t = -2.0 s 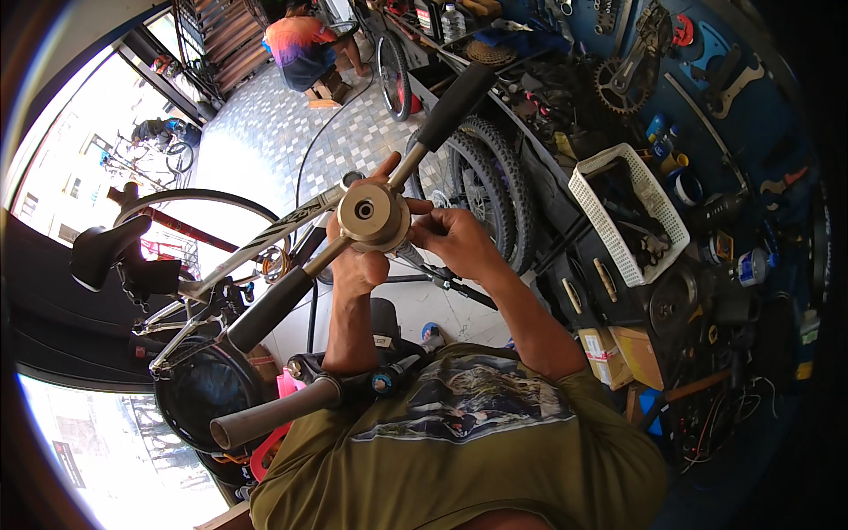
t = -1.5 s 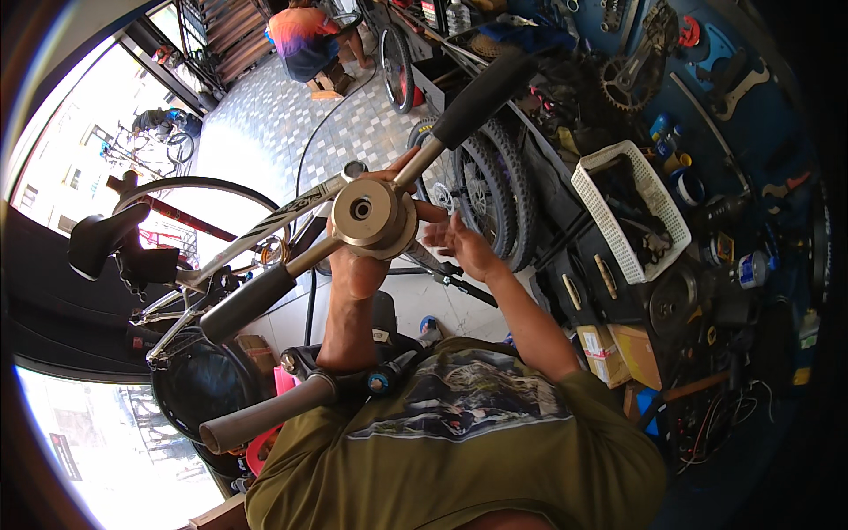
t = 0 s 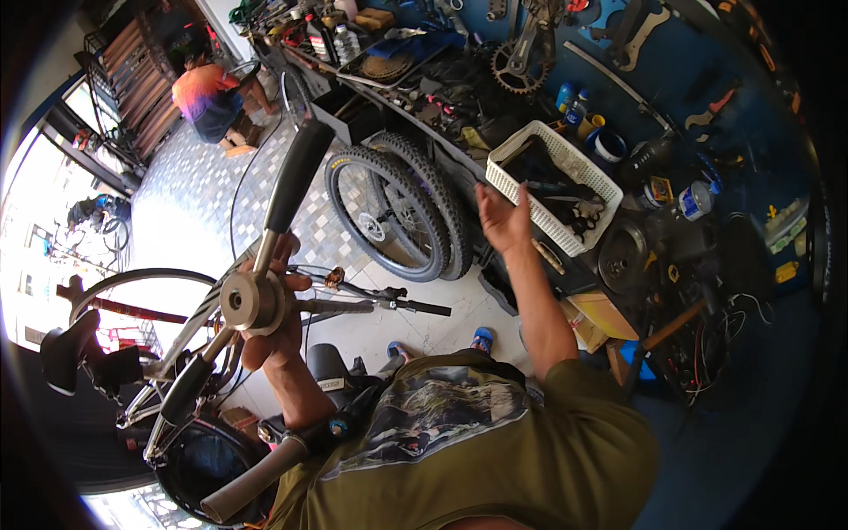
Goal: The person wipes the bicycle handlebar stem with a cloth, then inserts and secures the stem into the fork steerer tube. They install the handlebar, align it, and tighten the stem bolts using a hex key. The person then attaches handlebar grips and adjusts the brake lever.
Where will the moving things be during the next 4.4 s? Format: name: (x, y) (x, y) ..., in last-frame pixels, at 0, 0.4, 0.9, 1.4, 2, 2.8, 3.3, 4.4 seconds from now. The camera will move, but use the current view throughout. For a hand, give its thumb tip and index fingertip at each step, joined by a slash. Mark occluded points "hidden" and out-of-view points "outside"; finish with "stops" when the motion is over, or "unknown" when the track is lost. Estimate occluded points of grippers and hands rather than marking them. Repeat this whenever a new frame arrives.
headset press tool with two black handles: (248, 301) (226, 292) (235, 268) (254, 242) (257, 238) (255, 231) (239, 259) (207, 279)
small dark headset ring: hidden hidden hidden hidden hidden (583, 206) (587, 176) (300, 230)
black suspension fork with grey steerer tube: (307, 440) (284, 425) (296, 402) (336, 370) (349, 358) (345, 350) (335, 371) (241, 392)
left hand: (246, 376)/(256, 253) (215, 340)/(241, 260) (212, 274)/(244, 253) (232, 243)/(262, 229) (232, 236)/(263, 225) (229, 226)/(261, 216) (211, 262)/(240, 243) (192, 287)/(215, 266)
right hand: (525, 183)/(483, 185) (441, 237)/(424, 245) (481, 240)/(469, 242) (504, 193)/(498, 191) (525, 166)/(525, 159) (582, 201)/(593, 199) (584, 158)/(586, 162) (283, 222)/(284, 216)

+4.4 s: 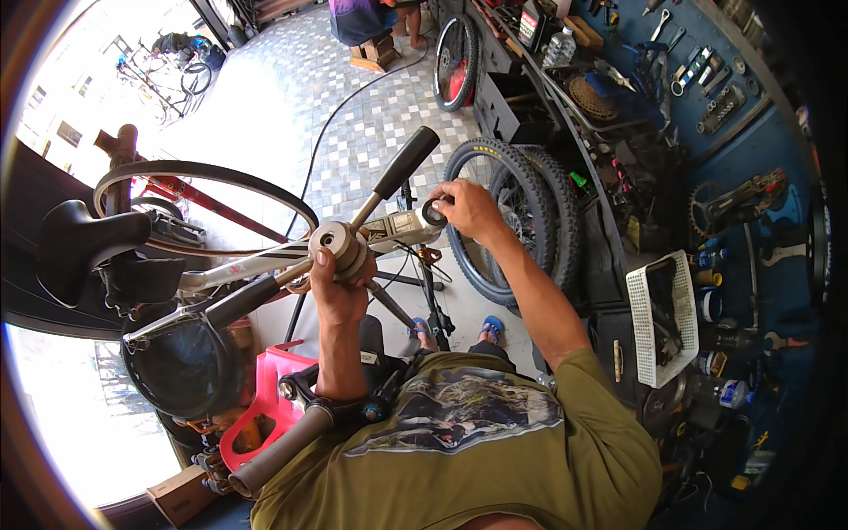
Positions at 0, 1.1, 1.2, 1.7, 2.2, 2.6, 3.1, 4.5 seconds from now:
headset press tool with two black handles: (337, 246) (389, 233) (405, 253) (510, 178) (613, 2) (557, 15) (478, 82) (438, 211)
black suspension fork with grey steerer tube: (334, 408) (345, 409) (346, 410) (339, 417) (333, 414) (323, 414) (316, 410) (313, 400)
left hand: (313, 251)/(351, 231) (371, 236)/(399, 223) (387, 257)/(418, 226) (354, 258)/(404, 176) (359, 220)/(376, 204) (349, 229)/(358, 215) (348, 233)/(356, 222) (356, 234)/(364, 228)
right hand: (435, 204)/(437, 197) (445, 241)/(444, 165) (406, 284)/(380, 215) (486, 196)/(473, 102) (578, 15)/outside (527, 44)/outside (473, 103)/(466, 40) (439, 239)/(437, 185)

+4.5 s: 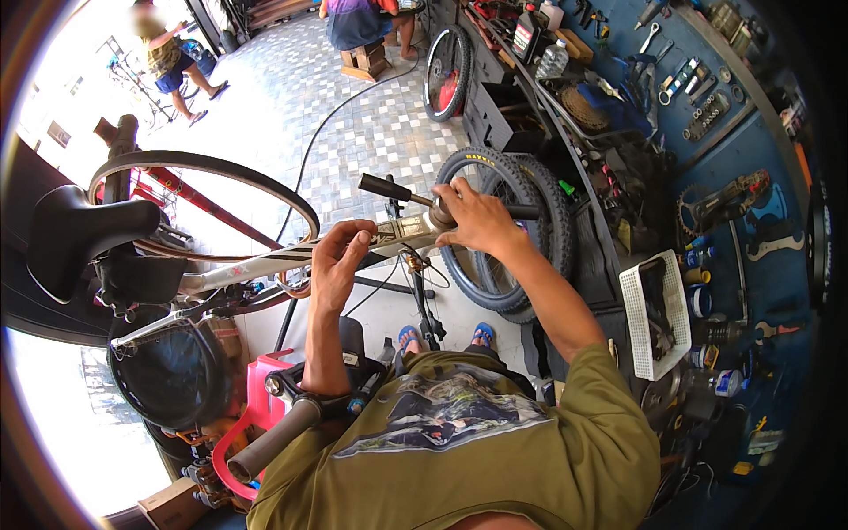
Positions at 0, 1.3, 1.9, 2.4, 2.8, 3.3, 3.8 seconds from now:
headset press tool with two black handles: (443, 212) (439, 206) (439, 206) (433, 207) (423, 219) (410, 230) (399, 230)
round metal press end piece: hidden (646, 396) (658, 403) (581, 340) (439, 270) hidden hidden
black suspension fork with grey steerer tube: (321, 403) (364, 419) (373, 416) (329, 346) (350, 331) (384, 306) (389, 298)
left hand: (365, 232)/(371, 227) (382, 211)/(380, 200) (427, 221)/(417, 201) (433, 227)/(422, 190) (440, 240)/(427, 197) (443, 235)/(423, 199) (437, 233)/(424, 193)
right hand: (441, 241)/(440, 188) (636, 396)/(655, 389) (654, 402)/(666, 401) (603, 342)/(590, 325) (455, 257)/(439, 258) (425, 260)/(413, 253) (427, 261)/(418, 255)

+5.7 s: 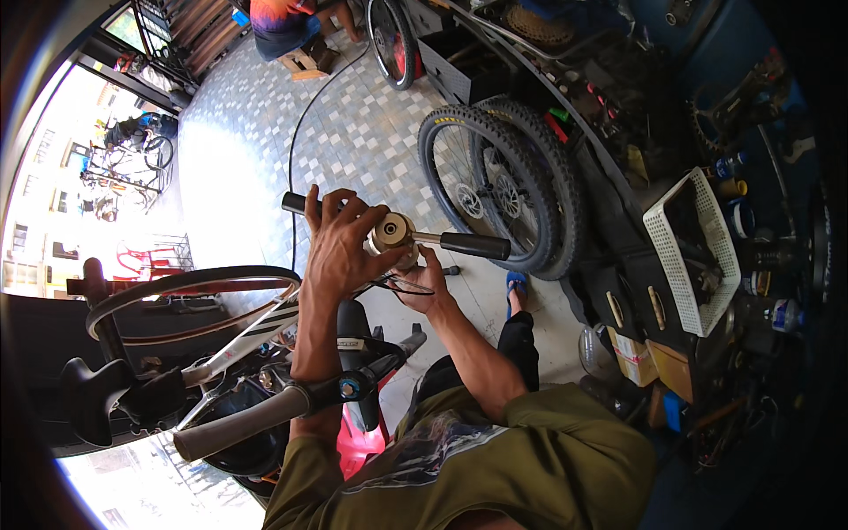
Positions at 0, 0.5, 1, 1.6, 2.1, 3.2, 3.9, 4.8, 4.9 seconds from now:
headset press tool with two black handles: (392, 229) (398, 226) (415, 222) (403, 223) (406, 230) stops
black suspension fork with grey steerer tube: (315, 394) (326, 408) (373, 421) (435, 384) (449, 359) (451, 355) stops
left hand: (401, 254)/(384, 216) (408, 253)/(389, 210) (467, 287)/(469, 286) (412, 252)/(443, 242) (401, 249)/(424, 220) (402, 251)/(416, 230) stops
right hand: (422, 241)/(397, 245) (422, 239)/(394, 244) (441, 240)/(442, 243) (408, 251)/(400, 198) (403, 255)/(404, 210) (453, 263)/(450, 226) (374, 189)/(357, 192) (428, 203)/(416, 208) (450, 223)/(446, 236)

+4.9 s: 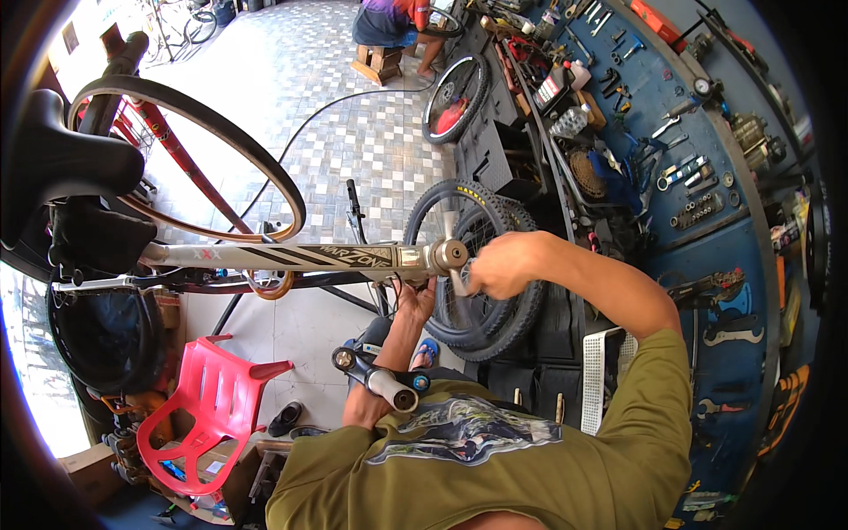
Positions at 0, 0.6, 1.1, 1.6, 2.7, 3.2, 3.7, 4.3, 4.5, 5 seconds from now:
black suspension fork with grey steerer tube: (379, 374) (381, 376) (380, 376) (380, 377) (382, 380) (382, 380) (381, 380) (376, 382) (371, 377) (341, 421)
left hand: (392, 266)/(410, 258) (392, 265)/(412, 257) (390, 266)/(411, 259) (392, 265)/(412, 257) (393, 267)/(413, 257) (394, 266)/(414, 258) (397, 268)/(413, 261) (396, 271)/(417, 261) (396, 269)/(421, 261) (445, 321)/(434, 309)
right hand: (497, 267)/(478, 275) (501, 259)/(478, 266) (494, 244)/(467, 242) (479, 231)/(453, 231) (501, 257)/(479, 265) (482, 218)/(459, 210) (489, 239)/(488, 217) (473, 308)/(487, 288) (432, 317)/(444, 295) (481, 201)/(472, 192)

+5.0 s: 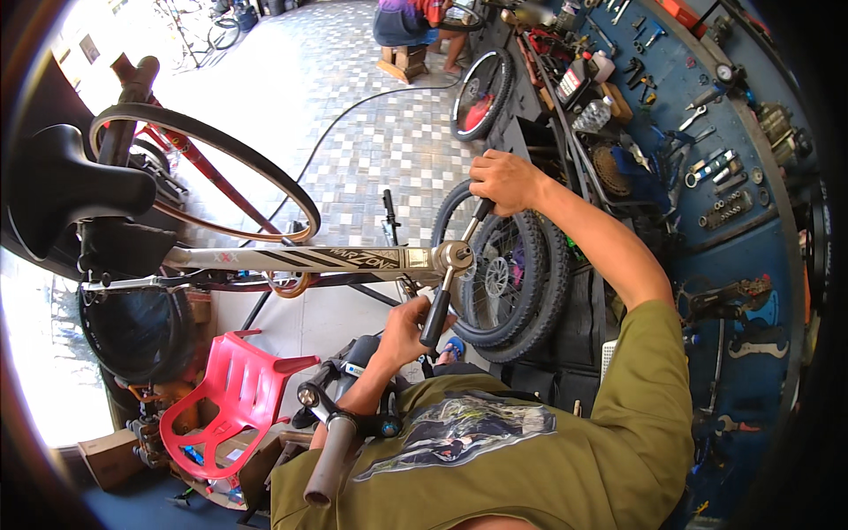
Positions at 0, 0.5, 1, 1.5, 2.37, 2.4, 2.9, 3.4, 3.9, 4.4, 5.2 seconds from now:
headset press tool with two black handles: (456, 254) (451, 254) (448, 284) (448, 271) (445, 278) (445, 279) (447, 280) (454, 264) (452, 273) (451, 263) (452, 266)
black suspension fork with grey steerer tube: (346, 416) (348, 425) (345, 352) (318, 369) (284, 392) (281, 392) (283, 388) (291, 377) (289, 377) stops
left hand: (453, 324)/(443, 311) (395, 279)/(400, 263) (411, 177)/(392, 175) (378, 228)/(356, 257) (375, 291)/(349, 255) (372, 292)/(345, 258) (366, 294)/(332, 271) (345, 266)/(337, 263) (371, 286)/(338, 264) stops
right hand: (494, 201)/(485, 193) (499, 221)/(496, 213) (479, 327)/(488, 341) (434, 306)/(434, 333) (498, 286)/(504, 296) (497, 290)/(504, 301) (482, 319)/(489, 333) (382, 223)/(370, 241) (504, 294)/(517, 285) (469, 311)/(479, 327) (496, 265)/(509, 253)

